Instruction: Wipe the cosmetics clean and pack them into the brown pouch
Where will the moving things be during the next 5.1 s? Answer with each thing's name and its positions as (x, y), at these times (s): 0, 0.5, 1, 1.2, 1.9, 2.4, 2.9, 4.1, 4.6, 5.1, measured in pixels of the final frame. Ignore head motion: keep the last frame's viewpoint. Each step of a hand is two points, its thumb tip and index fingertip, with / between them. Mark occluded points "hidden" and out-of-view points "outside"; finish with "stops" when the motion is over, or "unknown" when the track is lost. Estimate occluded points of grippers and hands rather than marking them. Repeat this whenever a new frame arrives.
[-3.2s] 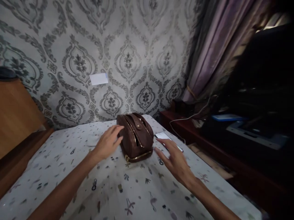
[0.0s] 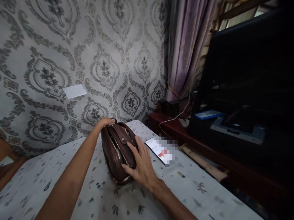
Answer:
left hand: (115, 121)/(112, 123) (118, 119)/(116, 119) (115, 115)/(115, 117) (116, 114)/(115, 117) (117, 119)/(116, 120) (116, 119)/(115, 120) (118, 118)/(116, 120) (106, 124)/(105, 126) (107, 126)/(107, 126) (116, 124)/(114, 124)
right hand: (124, 162)/(127, 144) (124, 163)/(126, 144) (123, 163)/(126, 144) (123, 163)/(126, 144) (132, 147)/(135, 134) (129, 152)/(128, 140) (128, 150)/(128, 134) (125, 146)/(122, 133) (124, 146)/(121, 133) (124, 149)/(122, 134)

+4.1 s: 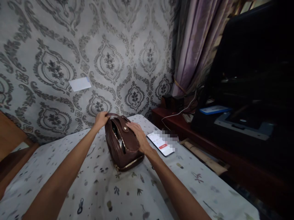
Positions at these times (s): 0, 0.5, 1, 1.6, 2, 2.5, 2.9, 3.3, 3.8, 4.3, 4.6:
left hand: (109, 116)/(108, 118) (111, 118)/(111, 119) (119, 117)/(117, 117) (123, 115)/(120, 118) (125, 116)/(122, 119) (128, 118)/(125, 122) (115, 119)/(113, 120) (112, 121)/(108, 124) (112, 122)/(110, 125) (114, 125)/(109, 130) (115, 127)/(109, 132)
right hand: (127, 137)/(124, 125) (126, 137)/(124, 125) (126, 140)/(124, 125) (127, 141)/(124, 125) (125, 144)/(123, 125) (126, 139)/(123, 125) (130, 142)/(130, 127) (130, 146)/(130, 132) (132, 147)/(130, 132) (132, 147)/(130, 132) (133, 146)/(133, 130)

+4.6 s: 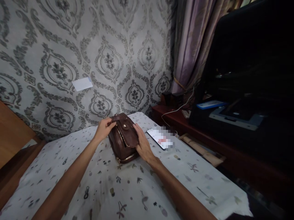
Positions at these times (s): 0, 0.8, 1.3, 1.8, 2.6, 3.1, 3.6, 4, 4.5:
left hand: (116, 123)/(111, 128) (116, 123)/(112, 128) (116, 122)/(113, 128) (116, 122)/(113, 129) (126, 119)/(125, 117) unknown
right hand: (133, 139)/(133, 125) (133, 138)/(131, 135) (123, 142)/(129, 130) (121, 141)/(131, 127) (131, 142)/(135, 129) (133, 141)/(131, 131) (133, 140)/(135, 127) (132, 140)/(134, 127) (132, 145)/(133, 134)

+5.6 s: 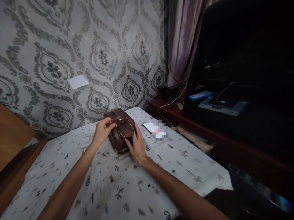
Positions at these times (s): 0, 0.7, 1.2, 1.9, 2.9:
left hand: (116, 124)/(114, 125) (125, 121)/(125, 116) (124, 115)/(123, 118) (130, 122)/(128, 125) (131, 124)/(130, 126)
right hand: (127, 138)/(130, 126) (131, 137)/(130, 130) (130, 139)/(128, 127) (126, 141)/(127, 128) (131, 133)/(137, 132)

